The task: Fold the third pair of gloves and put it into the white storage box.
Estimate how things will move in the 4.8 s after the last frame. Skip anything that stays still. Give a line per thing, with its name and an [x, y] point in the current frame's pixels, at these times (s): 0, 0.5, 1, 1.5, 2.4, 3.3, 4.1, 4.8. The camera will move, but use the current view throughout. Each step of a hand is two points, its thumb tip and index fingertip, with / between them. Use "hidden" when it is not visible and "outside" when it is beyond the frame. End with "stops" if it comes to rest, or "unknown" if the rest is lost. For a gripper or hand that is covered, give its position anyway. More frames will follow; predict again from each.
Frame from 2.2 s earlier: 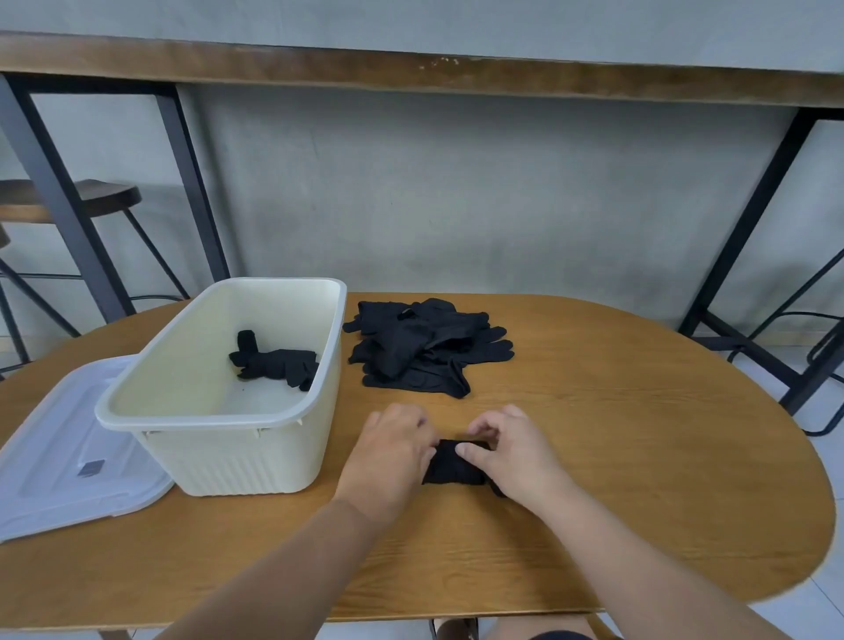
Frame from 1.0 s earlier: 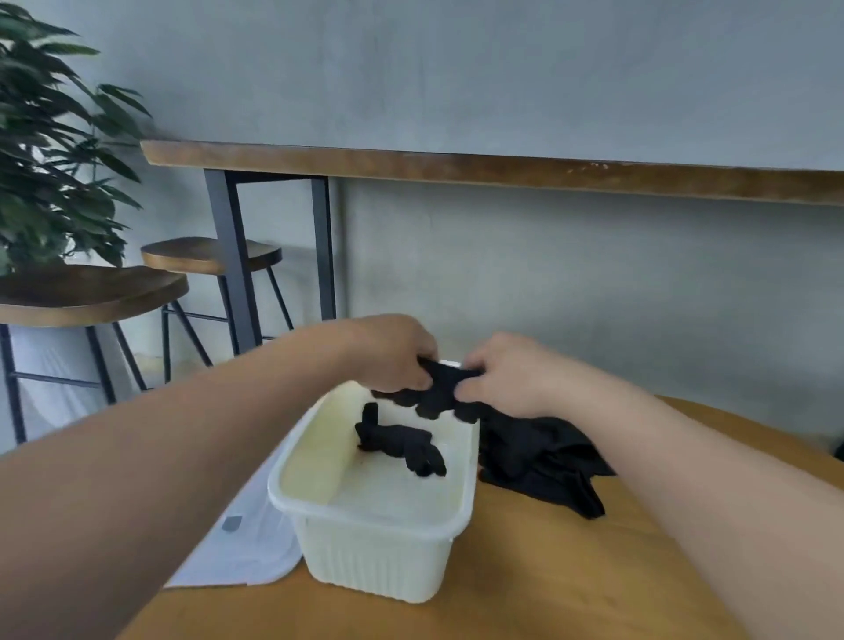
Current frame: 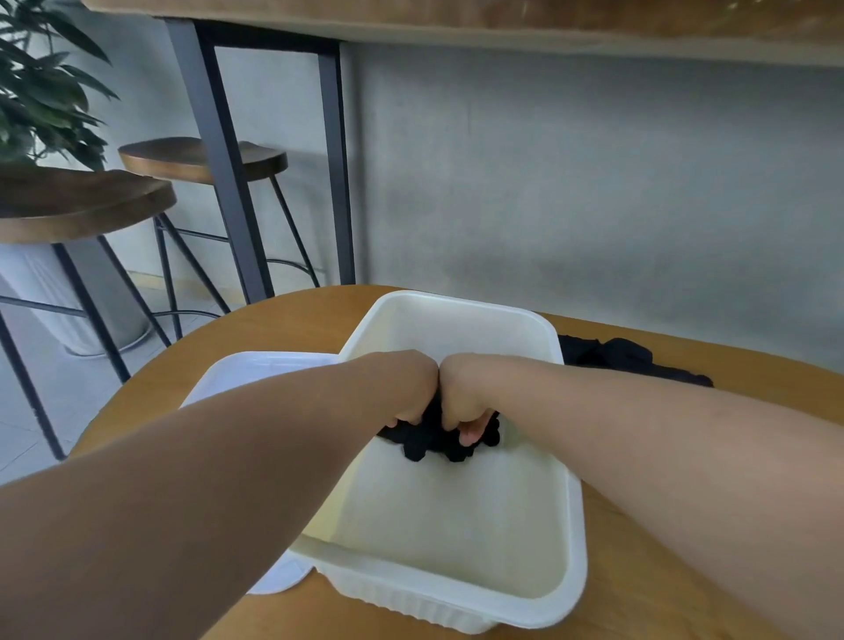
black knit glove: [644, 458] [644, 458] [644, 458] [671, 457] [827, 499] outside outside outside
black knit glove: hidden hidden hidden hidden hidden [722, 491] [714, 483] [803, 491]
left hand: [413, 411]/[405, 412] [432, 359]/[419, 365] [704, 385]/[688, 390] [708, 517]/[671, 462] outside outside [674, 544]/[685, 481] [761, 401]/[773, 416]
right hand: [450, 424]/[456, 427] [474, 347]/[483, 365] [749, 363]/[747, 386] [706, 478]/[705, 493] outside outside [769, 589]/[752, 578] [755, 543]/[760, 424]

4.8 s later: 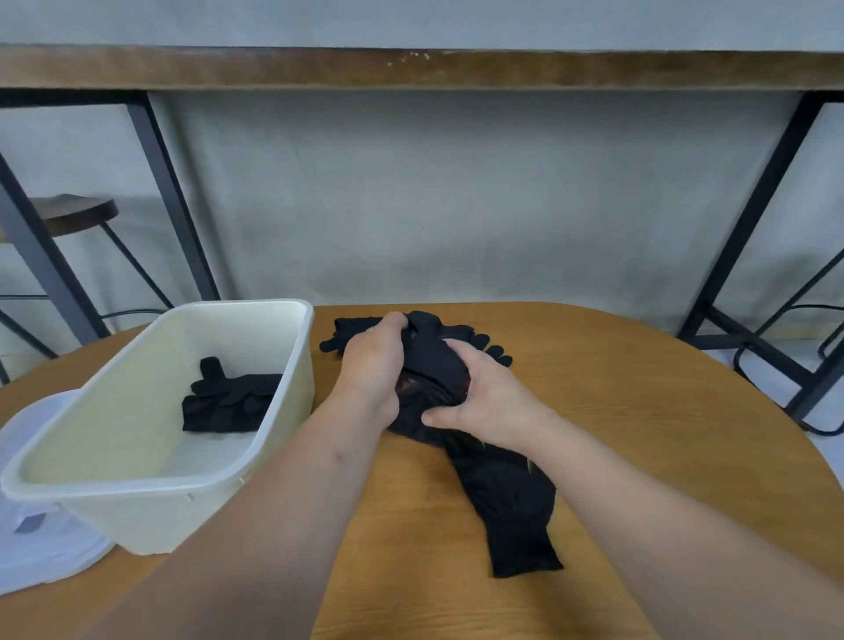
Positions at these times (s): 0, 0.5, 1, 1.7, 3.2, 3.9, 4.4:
black knit glove: [430, 369] [495, 366] [502, 396] [493, 372] [510, 481] [508, 493] [508, 500]
left hand: [407, 320]/[419, 328] [435, 360]/[439, 363] [496, 302]/[489, 317] [522, 293]/[522, 307] [506, 527]/[511, 517] [505, 573]/[512, 564] [534, 596]/[520, 534]
right hand: [420, 413]/[431, 339] [504, 299]/[527, 336] [523, 311]/[512, 311] [521, 329]/[505, 318] [524, 529]/[513, 522] [534, 549]/[527, 539] [533, 556]/[518, 547]

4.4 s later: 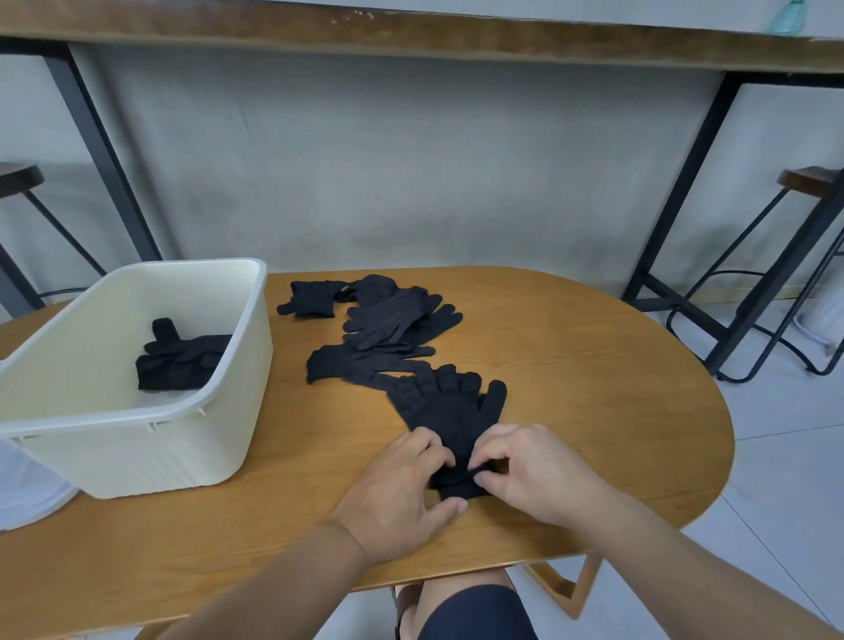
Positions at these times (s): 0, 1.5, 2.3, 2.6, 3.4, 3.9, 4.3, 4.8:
black knit glove: [450, 422] [459, 432] [464, 429] [467, 429] [461, 425] [460, 426] [461, 442] [466, 438]
left hand: [472, 498]/[462, 454] [472, 501]/[462, 445] [456, 472]/[458, 460] [425, 385]/[410, 379] [418, 369]/[413, 378] [433, 370]/[425, 375] [475, 376]/[464, 376] [455, 371]/[453, 359]
right hand: [472, 470]/[461, 465] [467, 478]/[455, 468] [479, 482]/[449, 457] [457, 488]/[452, 462] [456, 478]/[466, 475] [456, 467]/[468, 473] [476, 423]/[475, 434] [487, 377]/[486, 383]

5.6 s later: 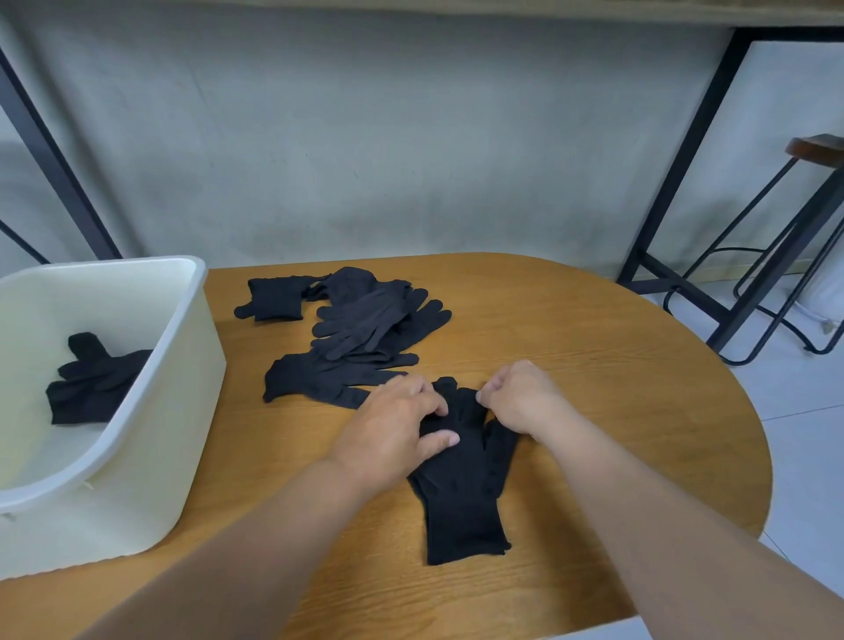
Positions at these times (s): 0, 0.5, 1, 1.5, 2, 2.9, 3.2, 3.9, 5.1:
black knit glove: [460, 471] [460, 471] [460, 471] [460, 471] [460, 471] [426, 476] [420, 470] [422, 469] [418, 492]
black knit glove: [460, 467] [457, 465] [452, 469] [457, 469] [439, 458] [426, 468] [420, 465] [422, 465] [418, 488]
left hand: [459, 428]/[449, 404] [458, 459]/[450, 408] [465, 486]/[453, 411] [471, 545]/[457, 441] [458, 560]/[459, 524] [433, 536]/[444, 523] [436, 554]/[442, 521] [408, 467]/[403, 472] [399, 471]/[406, 471]
right hand: [484, 393]/[485, 403] [479, 393]/[484, 408] [478, 364]/[479, 373] [486, 409]/[492, 418] [477, 422]/[489, 430] [453, 556]/[435, 523] [457, 515]/[447, 519] [437, 477]/[449, 490] [428, 481]/[426, 484]

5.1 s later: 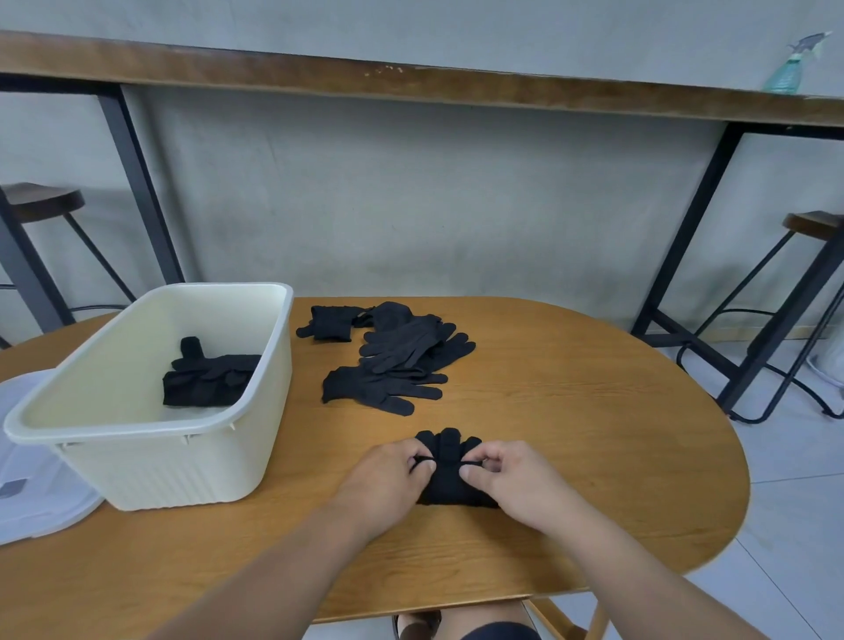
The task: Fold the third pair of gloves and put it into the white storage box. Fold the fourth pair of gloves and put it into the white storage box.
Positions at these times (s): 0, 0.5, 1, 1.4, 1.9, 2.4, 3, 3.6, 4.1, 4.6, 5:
black knit glove: [450, 474] [447, 474] [439, 473] [435, 468] [432, 449] [184, 352] [205, 412] [205, 394] stops
black knit glove: [450, 471] [447, 471] [439, 472] [436, 468] [436, 450] [192, 354] [209, 413] [207, 394] [200, 395] stops
black knit glove: [377, 388] [377, 388] [377, 388] [377, 388] [377, 388] [377, 388] [377, 388] [377, 388] [377, 388] [395, 386] [411, 371]
left hand: [435, 456]/[440, 459] [439, 455]/[443, 455] [430, 455]/[427, 459] [426, 461]/[431, 463] [412, 447]/[404, 450] [175, 338]/[194, 328] [187, 406]/[193, 396] [169, 377]/[165, 382] [367, 310]/[360, 318] [349, 390]/[357, 381] [389, 367]/[398, 346]
right hand: [458, 466]/[456, 468] [455, 464]/[447, 464] [447, 463]/[442, 463] [444, 451]/[432, 449] [434, 449]/[428, 449] [202, 343]/[214, 341] [214, 403]/[223, 391] [233, 360]/[242, 375] [373, 293]/[382, 314] [356, 403]/[355, 388] [405, 353]/[430, 368]

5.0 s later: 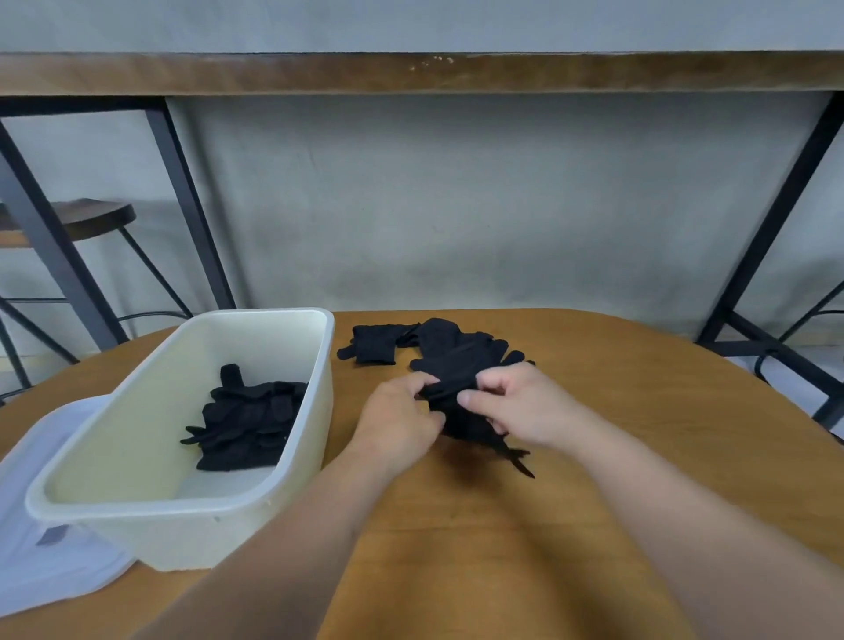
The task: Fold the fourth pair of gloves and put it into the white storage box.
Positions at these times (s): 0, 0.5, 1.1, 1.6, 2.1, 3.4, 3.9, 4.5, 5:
black knit glove: [467, 413] [488, 371] [456, 499] [454, 509] stops
black knit glove: [464, 359] [464, 359] [464, 359] [472, 365] [480, 349] [467, 401] [472, 360] [452, 488] [450, 489]
left hand: [442, 412]/[451, 386] [485, 356]/[501, 353] [451, 539]/[451, 543] [478, 379]/[469, 367] [475, 336]/[484, 336] [483, 358]/[495, 352] [471, 317]/[479, 314] [438, 555]/[449, 533] [448, 591]/[450, 532]
right hand: [461, 397]/[491, 417] [512, 367]/[502, 365] [475, 537]/[459, 531] [499, 379]/[491, 351] [497, 338]/[489, 331] [503, 379]/[487, 351] [503, 321]/[491, 331] [458, 551]/[445, 518] [449, 560]/[433, 541]

